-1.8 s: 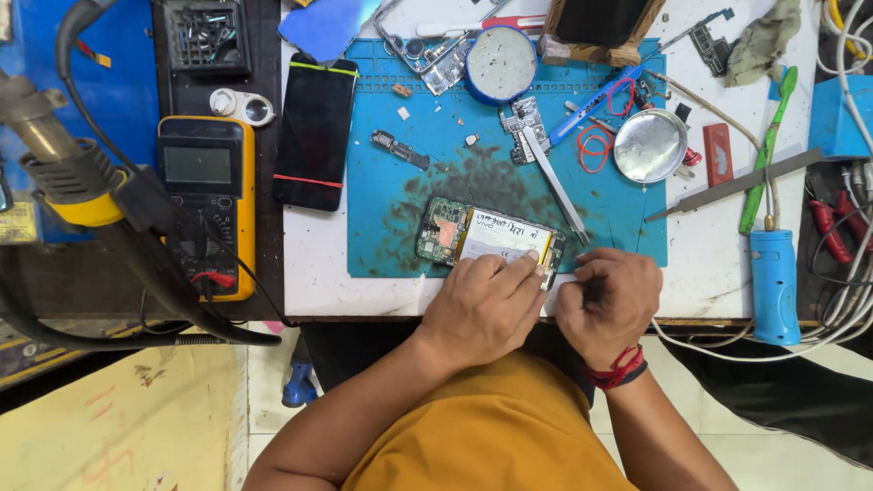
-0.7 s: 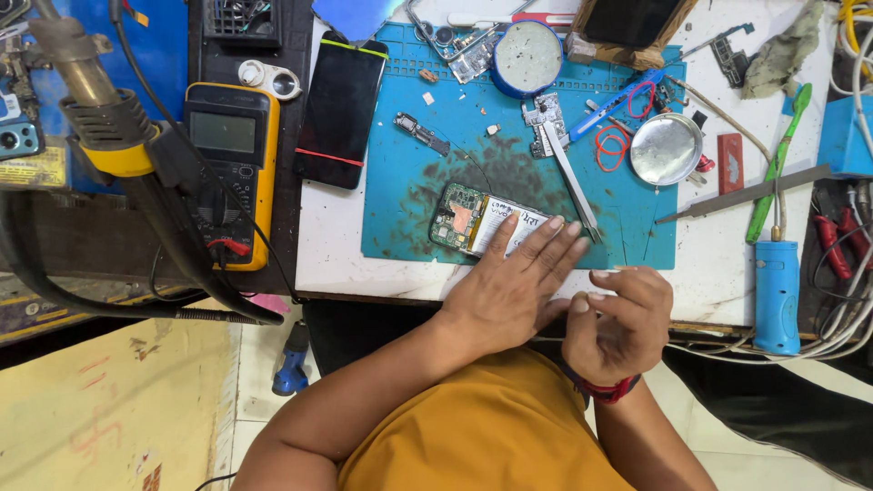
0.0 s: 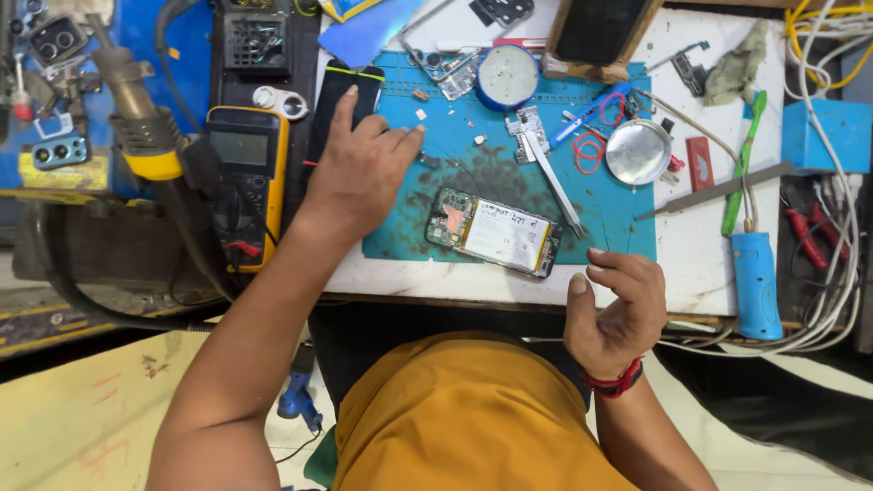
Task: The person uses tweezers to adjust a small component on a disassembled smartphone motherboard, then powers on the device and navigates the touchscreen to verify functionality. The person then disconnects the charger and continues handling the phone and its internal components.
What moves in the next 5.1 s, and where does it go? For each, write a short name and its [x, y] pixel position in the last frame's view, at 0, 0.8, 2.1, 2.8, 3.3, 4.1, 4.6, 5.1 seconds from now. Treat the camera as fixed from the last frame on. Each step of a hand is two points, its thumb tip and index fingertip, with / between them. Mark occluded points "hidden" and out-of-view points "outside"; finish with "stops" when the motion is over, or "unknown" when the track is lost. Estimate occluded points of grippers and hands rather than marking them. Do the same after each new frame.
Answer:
black speaker module strip: [424, 160] [496, 209] [555, 240] [553, 243] [553, 237] hidden hidden [548, 225]
tiny silver camera module: [479, 139] [479, 139] [479, 139] [479, 139] [479, 139] [479, 139] [460, 183] [441, 227]
left hand: [397, 155]/[414, 126] [501, 226]/[504, 192] [517, 283]/[532, 261] [527, 299]/[542, 267] [525, 291]/[541, 262] [551, 292]/[550, 245] [478, 146]/[474, 143] [438, 231]/[434, 228]
right hand: [582, 273]/[594, 269] [512, 214]/[529, 184] [558, 242]/[560, 228] [571, 264]/[557, 232] [551, 249]/[557, 225] [565, 230]/[568, 212] stops

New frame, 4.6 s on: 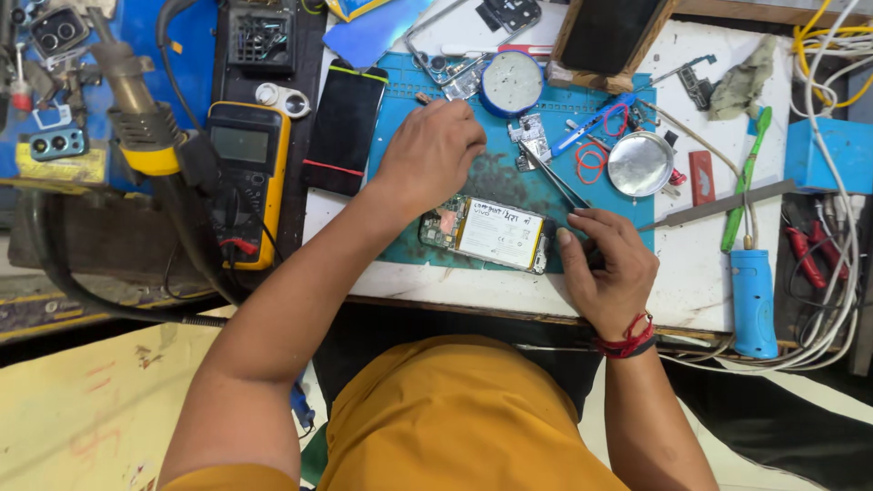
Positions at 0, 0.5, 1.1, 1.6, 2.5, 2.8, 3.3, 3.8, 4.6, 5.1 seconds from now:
tiny silver camera module: [462, 189] [440, 232] [429, 229] [439, 232] [434, 236] [435, 235] [437, 236] [435, 237] hidden hidden
left hand: [481, 150]/[477, 147] [437, 234]/[433, 231] [424, 231]/[418, 232] [436, 236]/[427, 244] [440, 255]/[430, 238] [441, 258]/[432, 241] [443, 259]/[438, 246] [445, 261]/[440, 246] [445, 262]/[435, 233] [445, 266]/[434, 243]
right hand: [566, 232]/[575, 216] [563, 234]/[571, 221] [462, 252]/[454, 213] [485, 258]/[479, 237] [467, 244]/[456, 221] [462, 242]/[444, 223] [449, 223]/[461, 204] [440, 231]/[465, 217] [455, 209]/[463, 204] [547, 180]/[562, 162]

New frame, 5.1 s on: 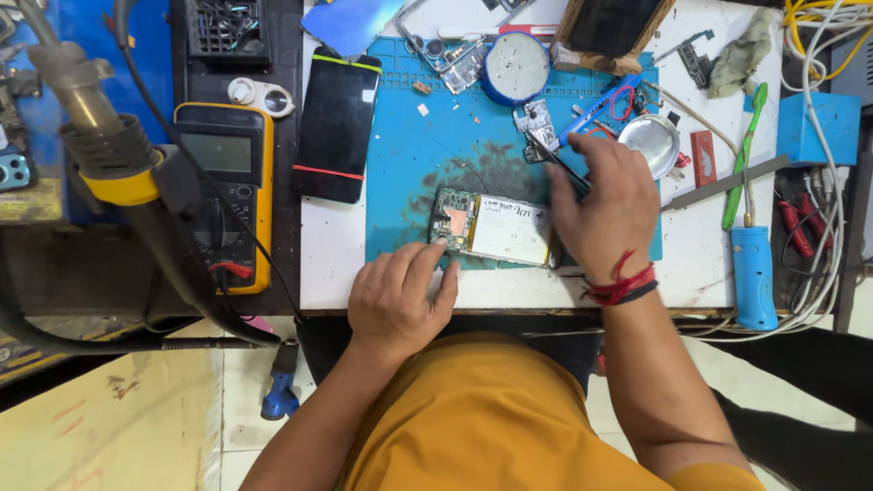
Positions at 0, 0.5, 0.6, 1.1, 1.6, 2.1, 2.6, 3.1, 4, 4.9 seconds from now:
tiny metal connector bracket: [521, 123] [526, 108] [525, 110] [526, 110] [481, 240] [476, 238] [466, 234] [457, 241] stops
right hand: [553, 168]/[568, 149] [529, 120]/[542, 105] [528, 117]/[540, 105] [531, 110]/[549, 95] [491, 250]/[497, 236] [482, 244]/[491, 235] [473, 240]/[481, 231] [469, 245]/[477, 235] [464, 247]/[470, 239] [462, 247]/[470, 241]

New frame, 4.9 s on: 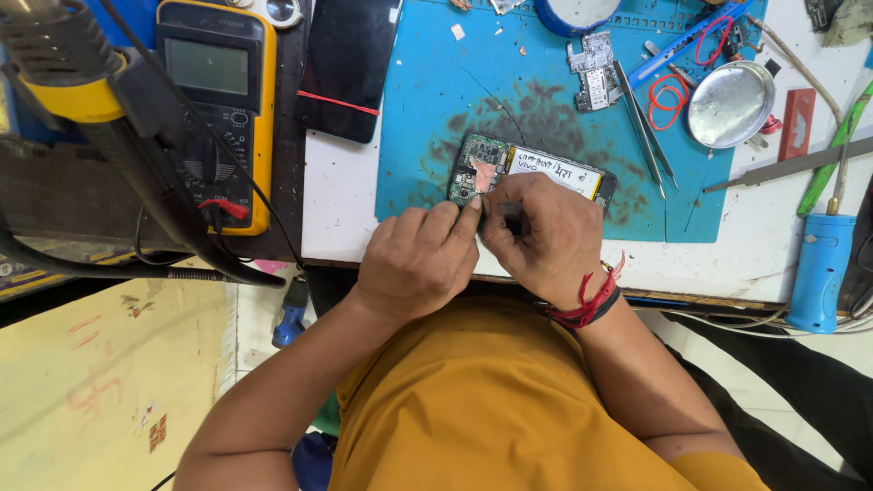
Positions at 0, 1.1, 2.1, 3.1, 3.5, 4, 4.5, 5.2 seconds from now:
left hand: [464, 229]/[474, 198] [464, 228]/[468, 207] [466, 233]/[474, 188] [468, 228]/[466, 178] [471, 227]/[469, 182] [477, 226]/[469, 189] [479, 235]/[480, 188] [465, 214]/[447, 174]
right hand: [489, 204]/[500, 198] [488, 206]/[499, 198] [493, 203]/[502, 189] [488, 203]/[501, 193] [489, 203]/[497, 193] [501, 201]/[510, 189] [512, 193]/[522, 186] [580, 206]/[598, 206]

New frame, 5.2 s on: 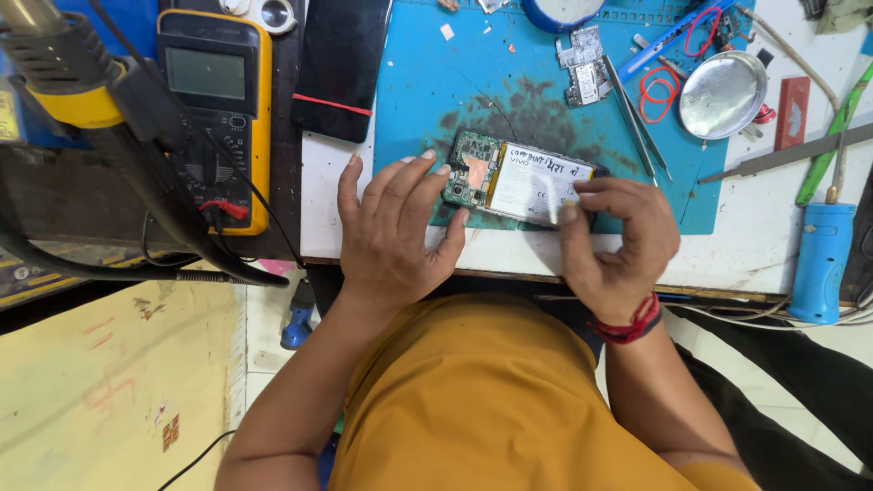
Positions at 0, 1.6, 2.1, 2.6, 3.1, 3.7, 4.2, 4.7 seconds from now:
phone midframe with black camera cover: hidden hidden [591, 105] [638, 166] [575, 171] [524, 181] stops
right hand: [573, 201]/[589, 200] [566, 205]/[591, 202] [566, 227]/[584, 196] [682, 207]/[684, 182] [645, 183]/[630, 165] [575, 193]/[616, 138] [561, 241]/[602, 157] [570, 248]/[606, 160]

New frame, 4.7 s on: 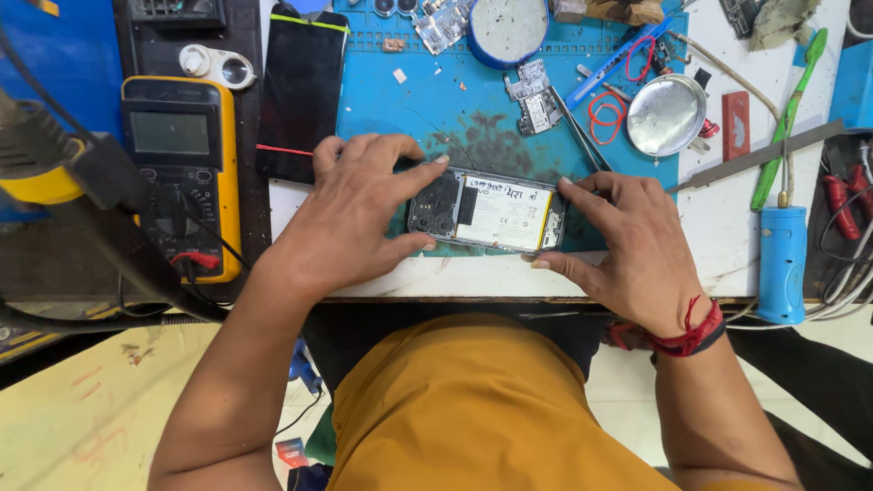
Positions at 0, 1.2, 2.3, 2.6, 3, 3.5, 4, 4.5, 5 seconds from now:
opened smartphone with white battery: [488, 210] [486, 211] [502, 192] [520, 258] [487, 280] [461, 291] [453, 259] [483, 265] [495, 290]
phone midframe with black camera cover: [488, 210] [485, 209] [500, 176] [523, 246] [486, 264] [460, 278] [453, 245] [486, 254] [495, 272]
left hand: [430, 250]/[443, 163] [454, 265]/[459, 169] [450, 196]/[456, 175] [488, 275]/[489, 235] [459, 275]/[464, 269] [435, 289]/[435, 268] [376, 272]/[367, 247] [449, 277]/[458, 249] [482, 272]/[457, 216]
right hand: [539, 267]/[565, 181] [496, 259]/[540, 177] [556, 192]/[566, 162] [564, 253]/[568, 231] [521, 257]/[526, 250] [492, 264]/[484, 240] [521, 260]/[542, 220] [538, 256]/[539, 243] [523, 298]/[530, 267]

